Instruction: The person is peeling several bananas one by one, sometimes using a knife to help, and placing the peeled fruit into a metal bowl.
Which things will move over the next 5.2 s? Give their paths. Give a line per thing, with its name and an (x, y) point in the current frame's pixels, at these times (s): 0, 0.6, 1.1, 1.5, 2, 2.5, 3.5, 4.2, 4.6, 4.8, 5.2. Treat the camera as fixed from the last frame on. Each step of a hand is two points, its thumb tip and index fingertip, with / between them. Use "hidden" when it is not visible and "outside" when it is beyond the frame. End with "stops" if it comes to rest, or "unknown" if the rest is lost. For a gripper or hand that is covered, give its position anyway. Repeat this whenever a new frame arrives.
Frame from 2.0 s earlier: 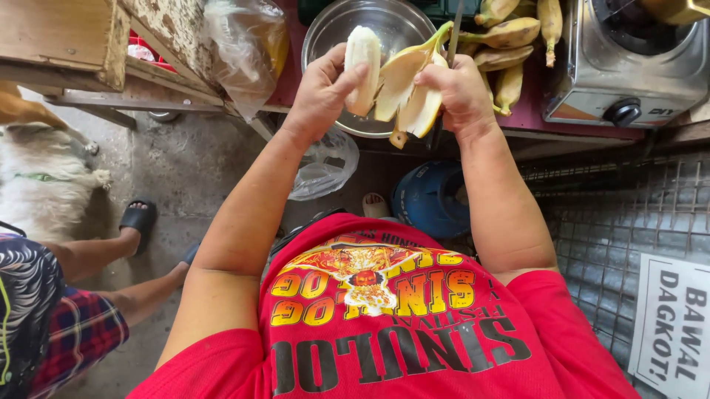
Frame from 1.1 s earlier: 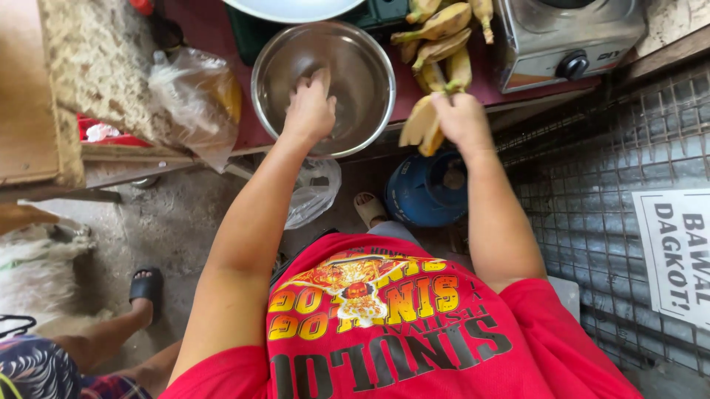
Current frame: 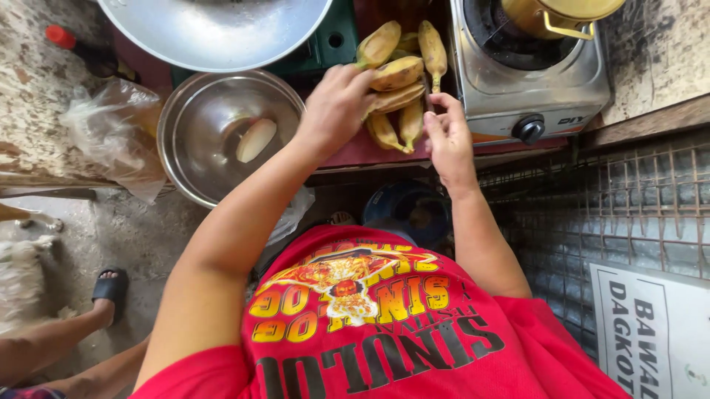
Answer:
small kitchen knife: (428, 102) (451, 101) (417, 112) (438, 119) (437, 108) (428, 105) (392, 131) (388, 105) (423, 95) (408, 111) (399, 126)
short yellow banana: (396, 73) (416, 77) (400, 97) (411, 105) (412, 102) (389, 85) (366, 88) (370, 87) (357, 93) (356, 96) (354, 101)
left hand: (372, 97)/(373, 72) (413, 100)/(418, 60) (394, 113)/(408, 77) (401, 125)/(422, 86) (396, 125)/(420, 83) (367, 86)/(387, 64) (333, 55)/(371, 56) (369, 95)/(355, 59) (349, 86)/(343, 66) (338, 74)/(346, 83) (335, 72)/(343, 87)
right hand: (431, 112)/(429, 99) (449, 116)/(450, 88) (421, 127)/(430, 81) (438, 131)/(441, 87) (435, 115)/(433, 87) (429, 111)/(429, 83) (393, 141)/(392, 106) (393, 114)/(398, 109) (422, 109)/(397, 91) (366, 142)/(371, 94) (372, 140)/(361, 89)

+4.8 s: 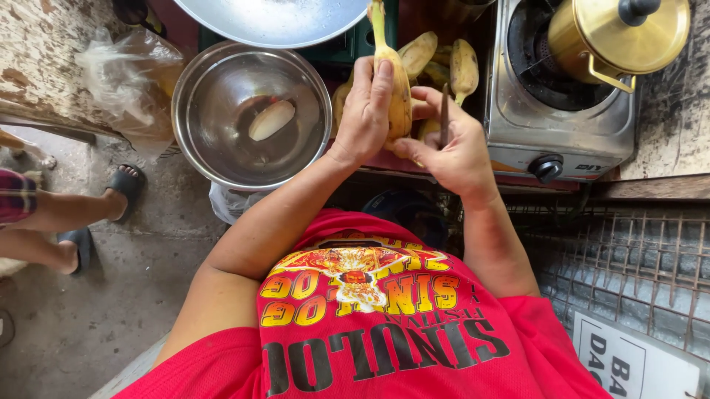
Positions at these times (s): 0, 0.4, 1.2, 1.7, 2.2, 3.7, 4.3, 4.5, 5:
small kitchen knife: (445, 120) (431, 133) (451, 92) (441, 83) (420, 95) (366, 94) (451, 99) (461, 94) (515, 126)
short yellow banana: (394, 94) (390, 98) (399, 116) (387, 106) (372, 105) (243, 97) (247, 114) (249, 119) (249, 119)
banana peel: hidden hidden hidden hidden hidden (343, 138) (371, 147) stops
dark-spotted banana: (464, 68) (464, 68) (464, 68) (464, 68) (464, 68) (464, 68) (464, 68) (464, 68) (444, 95)
left hand: (384, 67)/(386, 78) (381, 64)/(382, 82) (398, 93)/(416, 79) (377, 89)/(384, 92) (389, 127)/(355, 87) (242, 119)/(228, 76) (311, 90)/(304, 74) (388, 102)/(389, 79) (451, 100)/(452, 76)
right hand: (395, 143)/(411, 95) (400, 142)/(401, 88) (415, 98)/(413, 105) (402, 95)/(400, 96) (393, 94)/(396, 90) (367, 108)/(384, 100) (443, 111)/(461, 107) (468, 104)/(470, 105) (548, 112)/(520, 82)

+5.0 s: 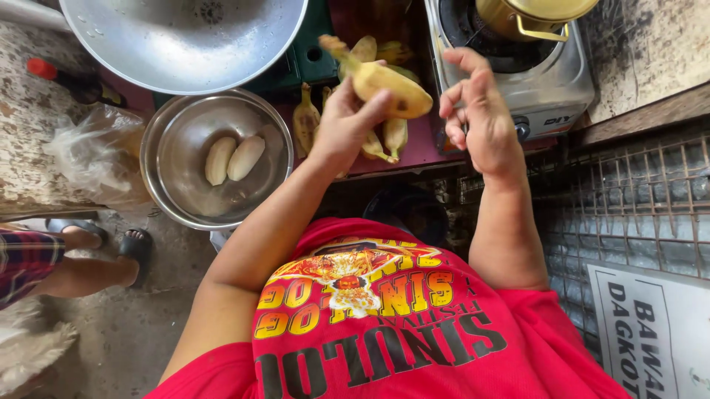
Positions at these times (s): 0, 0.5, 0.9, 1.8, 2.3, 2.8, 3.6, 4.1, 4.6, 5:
small kitchen knife: (448, 105) (394, 127) (387, 119) (350, 153) (347, 149) (341, 145) (366, 133) (369, 141) (357, 151) (359, 149)
dark-spotted banana: (390, 91) (354, 100) (347, 106) (322, 114) (320, 113) (323, 111) (328, 121) (331, 124) (333, 123) (336, 121)
left hand: (389, 96)/(385, 73) (331, 100)/(339, 88) (327, 106)/(330, 93) (255, 87)/(321, 100) (260, 93)/(308, 87) (299, 113)/(306, 106) (290, 95)/(313, 111) (296, 92)/(317, 112) (303, 90)/(316, 106) (311, 93)/(316, 106)
right hand: (468, 86)/(444, 63) (398, 132)/(398, 92) (395, 125)/(388, 94) (355, 165)/(345, 134) (348, 161)/(342, 134) (343, 143)/(341, 130) (336, 165)/(330, 118) (350, 161)/(331, 121) (348, 156)/(330, 119) (352, 154)/(333, 120)

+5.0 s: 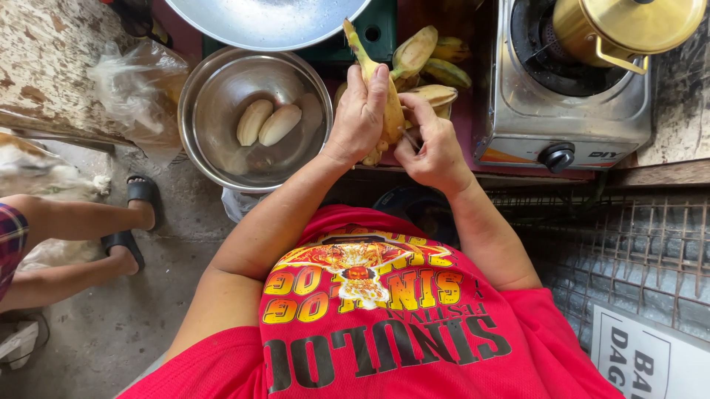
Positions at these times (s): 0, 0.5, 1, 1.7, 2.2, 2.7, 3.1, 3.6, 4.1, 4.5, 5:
small kitchen knife: (412, 139) (430, 128) (409, 141) (437, 134) (454, 79) (440, 83) (433, 79) (417, 99) (470, 69) (507, 50) (514, 84)
dark-spotted banana: (387, 105) (384, 108) (385, 106) (390, 107) (400, 116) (388, 96) (383, 111) (359, 111) (285, 100) (273, 109) (259, 120)
banana peel: hidden hidden hidden hidden hidden hidden hidden (397, 116) (424, 94) (477, 95) (491, 94)
short yellow banana: (433, 95) (433, 95) (433, 95) (433, 95) (433, 95) (433, 95) (433, 95) (433, 95) (433, 95) (433, 95) (462, 91)
left hand: (379, 69)/(375, 85) (376, 66)/(380, 88) (373, 66)/(378, 80) (388, 73)/(383, 94) (397, 90)/(400, 73) (383, 93)/(385, 89) (380, 100)/(379, 89) (374, 118)/(363, 94) (289, 92)/(299, 85) (312, 87)/(300, 74) (428, 97)/(438, 83)
right hand: (402, 142)/(392, 103) (390, 145)/(391, 104) (401, 142)/(393, 99) (406, 130)/(398, 98) (414, 94)/(416, 96) (405, 91)/(404, 91) (400, 90)/(401, 88) (381, 97)/(379, 87) (453, 77)/(446, 67) (476, 61)/(518, 58) (515, 95)/(514, 77)

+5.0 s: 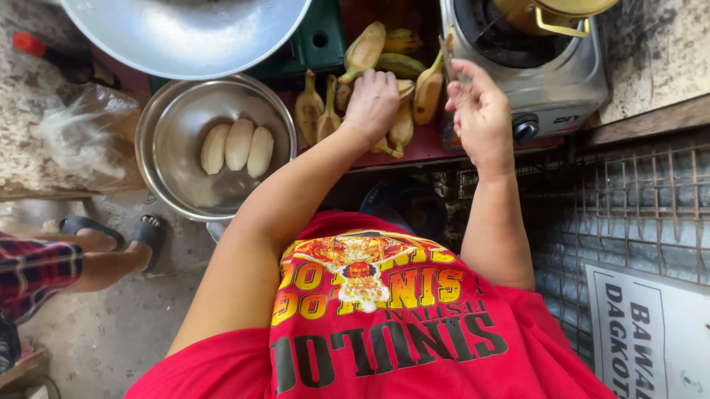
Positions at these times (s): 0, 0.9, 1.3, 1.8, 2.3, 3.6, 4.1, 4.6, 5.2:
small kitchen knife: (451, 72) (407, 118) (416, 104) (384, 127) (387, 121) (372, 141) (366, 132) (371, 124) (389, 127)
short yellow banana: (399, 90) (385, 109) (396, 105) (368, 114) (343, 112) (307, 111) (298, 118) (318, 118) (323, 121)
left hand: (380, 95)/(387, 80) (387, 126)/(384, 77) (395, 123)/(386, 77) (343, 76)/(369, 102) (329, 70)/(349, 75) (286, 74)/(313, 48) (299, 86)/(307, 44) (335, 102)/(328, 57) (314, 74)/(335, 54)
right hand: (454, 84)/(451, 65) (412, 133)/(417, 93) (416, 112)/(416, 91) (389, 140)/(389, 106) (397, 131)/(389, 107) (365, 147)/(361, 115) (365, 132)/(363, 108) (376, 114)/(370, 108) (360, 151)/(350, 107)

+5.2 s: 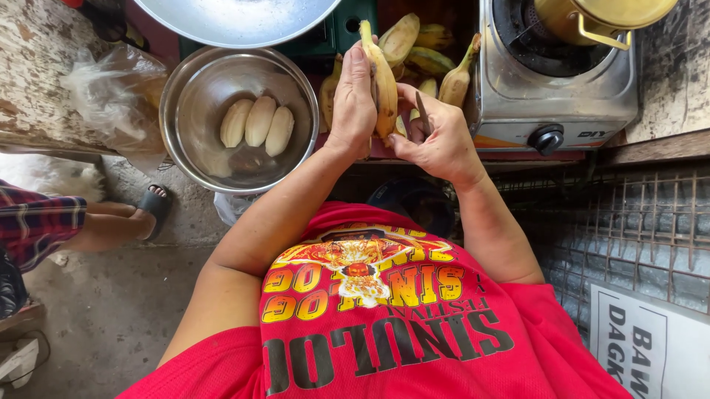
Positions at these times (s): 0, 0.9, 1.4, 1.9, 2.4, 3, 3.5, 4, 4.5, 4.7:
small kitchen knife: (424, 116) (422, 113) (433, 83) (448, 69) (450, 61) (442, 71) (433, 81) (498, 17) (481, 52) (484, 83)
short yellow banana: (382, 89) (390, 94) (403, 91) (404, 92) (392, 90) (380, 89) (353, 119) (247, 92) (240, 92) (240, 92)
banana peel: hidden hidden hidden hidden hidden (407, 120) (400, 122) (442, 59) stops
left hand: (355, 54)/(376, 38) (369, 59)/(378, 38) (411, 94)/(393, 42) (398, 102)/(392, 82) (367, 73)/(384, 90) (396, 110)/(374, 72) (360, 113)/(362, 87) (265, 96)/(241, 76) (397, 77)/(374, 46) (390, 41)/(386, 42)
right hand: (391, 138)/(387, 92) (398, 124)/(387, 89) (417, 88)/(416, 95) (419, 88)/(413, 78) (408, 80)/(408, 68) (397, 91)/(391, 86) (397, 116)/(397, 103) (459, 23)/outside (482, 75)/(482, 51) (480, 87)/(474, 67)

